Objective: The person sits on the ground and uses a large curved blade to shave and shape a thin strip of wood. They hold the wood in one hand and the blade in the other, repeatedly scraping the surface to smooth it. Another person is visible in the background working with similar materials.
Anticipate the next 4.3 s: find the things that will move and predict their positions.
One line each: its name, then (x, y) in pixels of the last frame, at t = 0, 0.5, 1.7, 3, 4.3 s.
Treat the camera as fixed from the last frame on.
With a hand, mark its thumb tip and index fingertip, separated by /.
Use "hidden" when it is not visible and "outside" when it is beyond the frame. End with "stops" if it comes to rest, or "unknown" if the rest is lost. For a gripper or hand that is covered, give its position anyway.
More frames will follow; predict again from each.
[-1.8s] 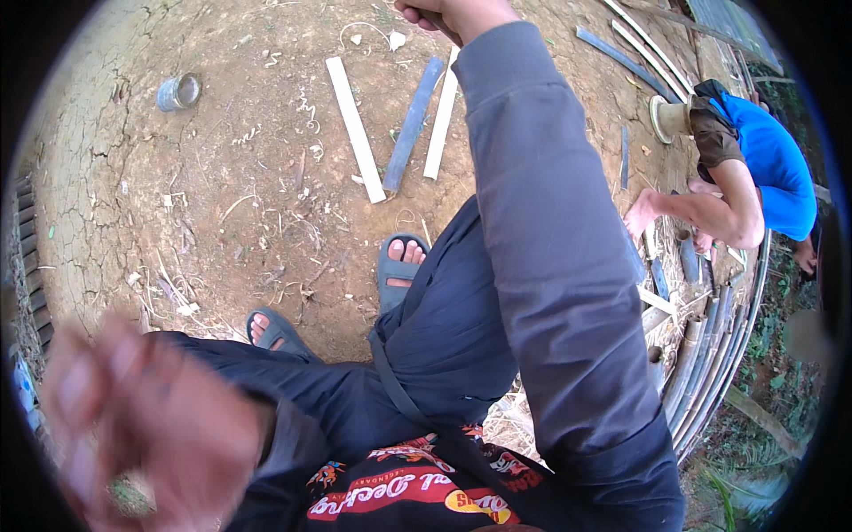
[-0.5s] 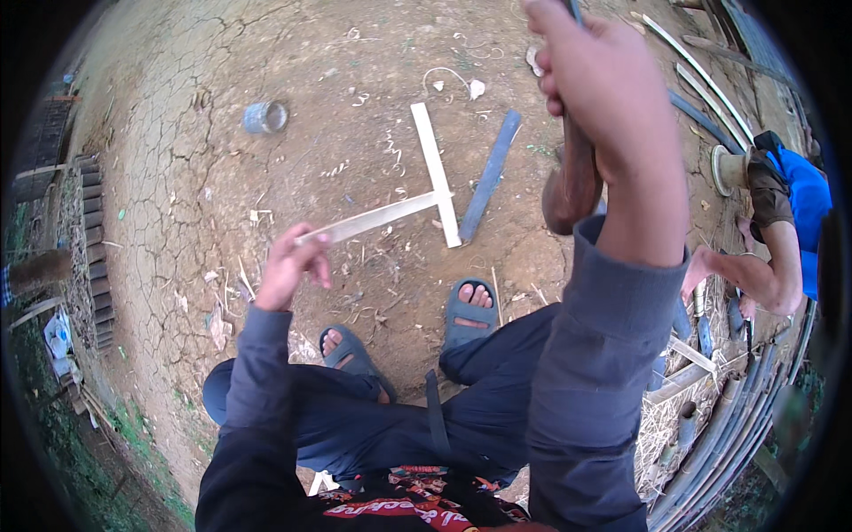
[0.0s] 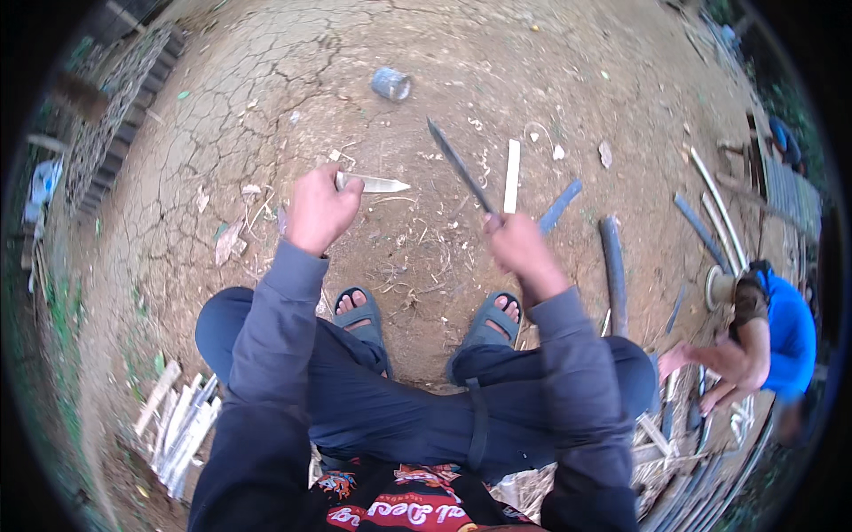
machete with curved wooden handle: (477, 190) (333, 267) (246, 140) (356, 278) (357, 278)
pale flat bamboo strip: (366, 184) (276, 167) (210, 153) (315, 202) (358, 209)
short cup-like bamboo section: (390, 84) (390, 84) (392, 140) (405, 228) (405, 228)
left hand: (349, 178)/(336, 183) (334, 118)/(330, 105) (204, 143)/(205, 135) (271, 166)/(270, 158) (314, 172)/(319, 168)
right hand: (488, 217)/(493, 233) (432, 292)/(447, 285) (403, 153)/(426, 157) (421, 310)/(437, 290) (437, 315)/(448, 296)

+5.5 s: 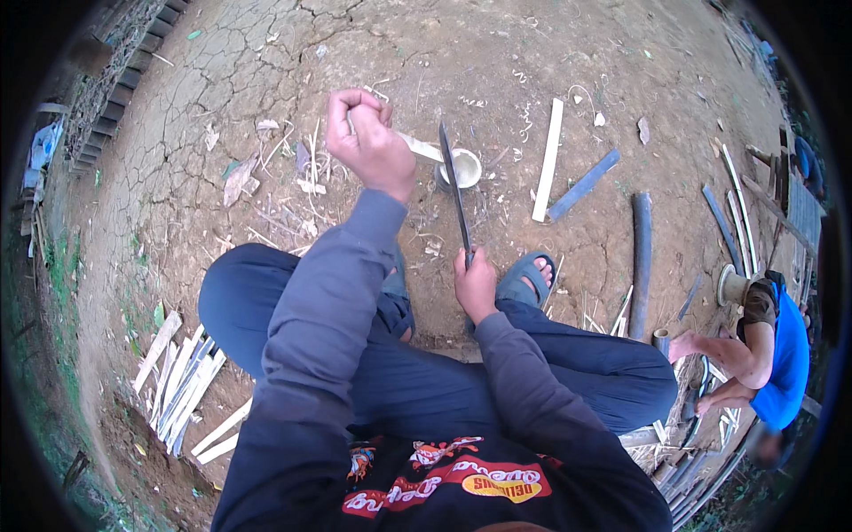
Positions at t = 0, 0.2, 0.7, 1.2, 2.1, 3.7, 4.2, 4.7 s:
machete with curved wooden handle: (458, 206) (463, 190) (469, 183) (467, 196) (467, 219) (498, 218) (506, 201) (493, 183)
pale flat bamboo strip: (406, 142) (404, 144) (406, 145) (402, 150) (411, 143) (422, 147) (427, 144) (434, 136)
left hand: (365, 109)/(372, 104) (364, 111)/(372, 107) (368, 113)/(376, 109) (366, 118)/(372, 116) (377, 117)/(381, 115) (381, 112)/(396, 122) (372, 101)/(389, 124) (391, 94)/(410, 112)
right hand: (461, 253)/(472, 250) (464, 248)/(475, 245) (469, 250)/(479, 244) (473, 244)/(477, 249) (467, 253)/(475, 262) (461, 261)/(465, 269) (471, 256)/(474, 267) (476, 251)/(480, 262)

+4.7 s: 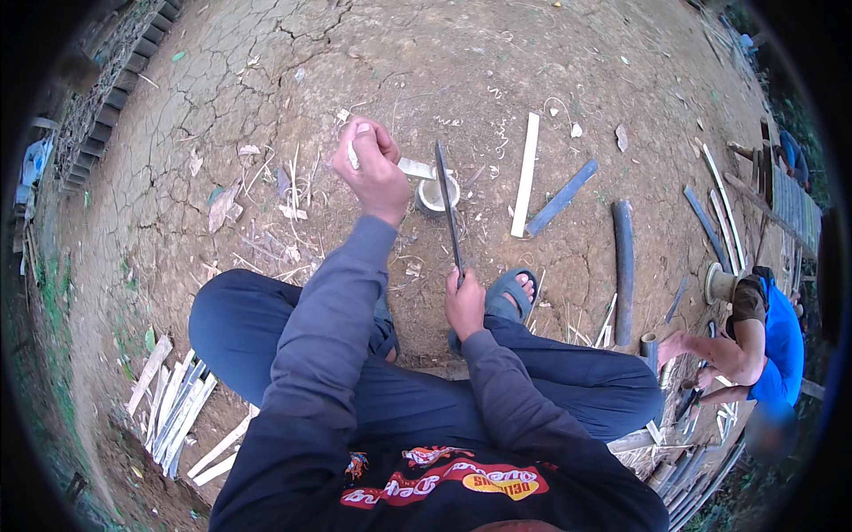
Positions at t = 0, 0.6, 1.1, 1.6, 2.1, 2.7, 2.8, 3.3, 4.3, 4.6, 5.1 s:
machete with curved wooden handle: (450, 219) (449, 221) (462, 237) (504, 187) (487, 177) (473, 181) (505, 173) (454, 206) (588, 158) (587, 145) (476, 227)
pale flat bamboo strip: (403, 165) (402, 167) (399, 171) (396, 174) (398, 172) (398, 173) (400, 173) (404, 191) (384, 215) (354, 190) (377, 156)
left hand: (361, 125)/(380, 142) (359, 131)/(379, 149) (348, 137)/(368, 155) (350, 140)/(369, 158) (353, 142)/(372, 158) (358, 142)/(375, 158) (353, 140)/(370, 157) (360, 152)/(376, 171) (209, 233)/(230, 218) (172, 243)/(217, 177) (331, 111)/(358, 145)
right hand: (455, 271)/(460, 281) (454, 272)/(458, 283) (460, 265)/(463, 275) (467, 262)/(466, 268) (476, 256)/(473, 265) (471, 249)/(472, 260) (473, 253)/(474, 258) (460, 255)/(463, 273) (531, 190)/(538, 196) (524, 166)/(527, 175) (458, 273)/(460, 283)

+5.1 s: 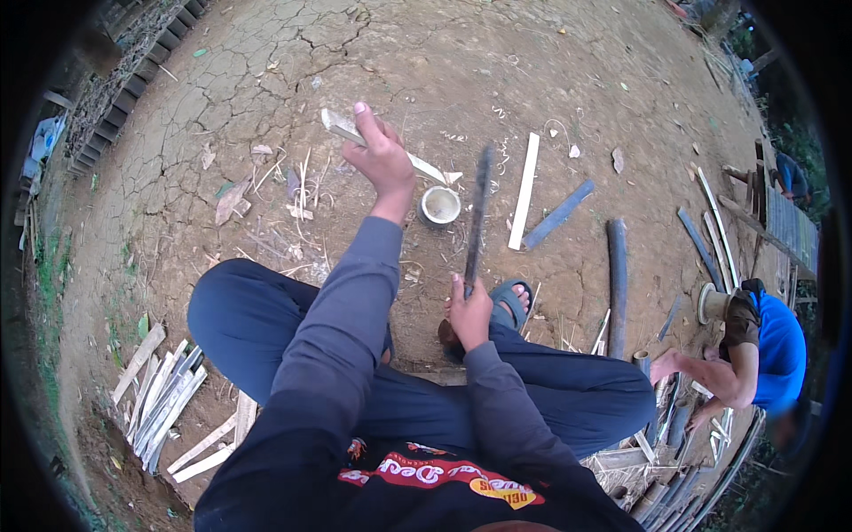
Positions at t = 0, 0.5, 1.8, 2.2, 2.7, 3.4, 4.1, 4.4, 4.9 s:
machete with curved wooden handle: (477, 233) (455, 236) (487, 197) (454, 231) (505, 214) (568, 128) outside (598, 49) (496, 88)
pale flat bamboo strip: (393, 150) (404, 160) (404, 168) (400, 162) (381, 172) (461, 238) (514, 142) (520, 174) (512, 133)
left hand: (356, 107)/(376, 140) (378, 120)/(390, 151) (387, 135)/(399, 165) (383, 138)/(396, 165) (290, 154)/(324, 174) (407, 305)/(420, 261) unknown
right hand: (458, 276)/(459, 287) (452, 275)/(460, 289) (473, 257)/(471, 271) (455, 276)/(460, 285) (483, 236)/(473, 258) (525, 135)/(526, 147) (530, 41)/(538, 58) (566, 79)/(564, 99) (565, 156)/(573, 144)

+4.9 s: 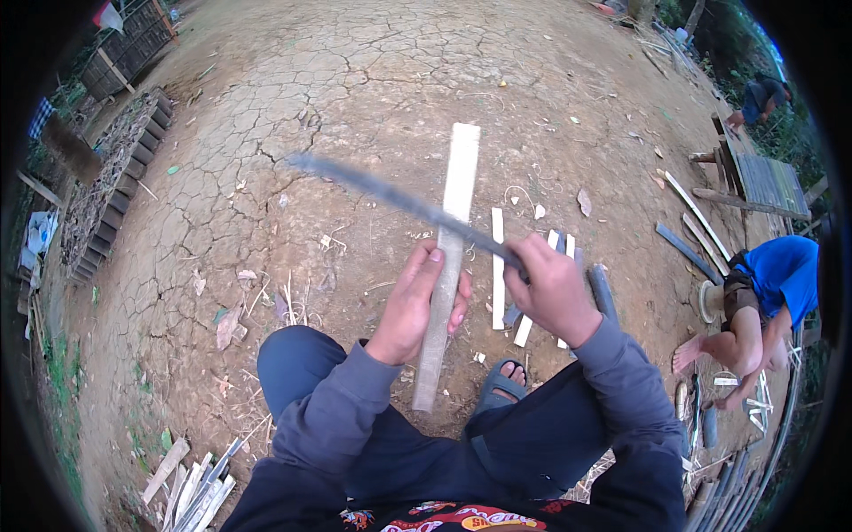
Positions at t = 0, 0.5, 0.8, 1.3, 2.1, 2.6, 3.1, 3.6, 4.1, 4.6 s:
machete with curved wooden handle: (426, 213) (383, 276) (413, 263) (421, 261) (404, 247) (499, 142) (477, 159) (365, 156) (399, 140) (449, 134)
pale flat bamboo strip: (449, 259) (433, 267) (436, 269) (437, 283) (442, 276) (468, 287) (398, 238) (330, 198) (384, 186) (428, 177)
left hand: (436, 251)/(455, 259) (425, 274)/(446, 283) (433, 265)/(451, 281) (433, 268)/(456, 287) (442, 283)/(454, 300) (454, 312)/(460, 322) (400, 244)/(414, 231) (309, 235)/(278, 220) (331, 263)/(313, 256) (368, 258)/(376, 268)
right hand: (507, 262)/(512, 247) (468, 282)/(478, 268) (496, 248)/(501, 244) (517, 233)/(530, 236) (492, 234)/(509, 239) (538, 196)/(547, 198) (476, 234)/(481, 245) (362, 229)/(371, 223) (432, 169)/(436, 160) (473, 178)/(482, 170)

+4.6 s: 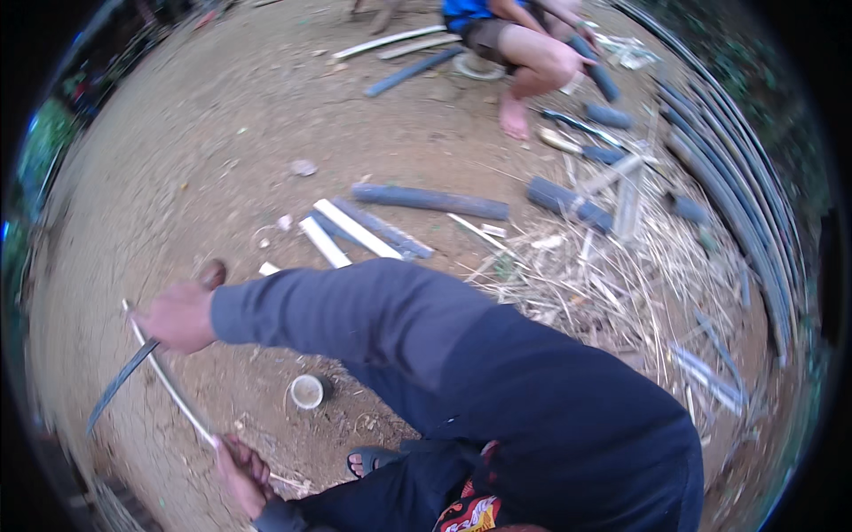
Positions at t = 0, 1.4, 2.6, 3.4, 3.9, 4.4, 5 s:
machete with curved wooden handle: (136, 362) (205, 443) (156, 353) (145, 317) (234, 479) (184, 418) (153, 343)
pale flat bamboo strip: (166, 382) (181, 414) (177, 393) (181, 421) (173, 421) (175, 421) (191, 400)
left hand: (216, 445)/(229, 439) (230, 439)/(244, 435) (231, 437)/(253, 435) (206, 449)/(217, 423) (209, 455)/(238, 434) (213, 456)/(238, 436) (230, 444)/(259, 432)
right hand: (171, 351)/(170, 336) (222, 398)/(216, 387) (191, 314)/(192, 303) (192, 312)/(200, 303) (239, 423)/(232, 417) (209, 367)/(212, 359) (192, 311)/(195, 302)

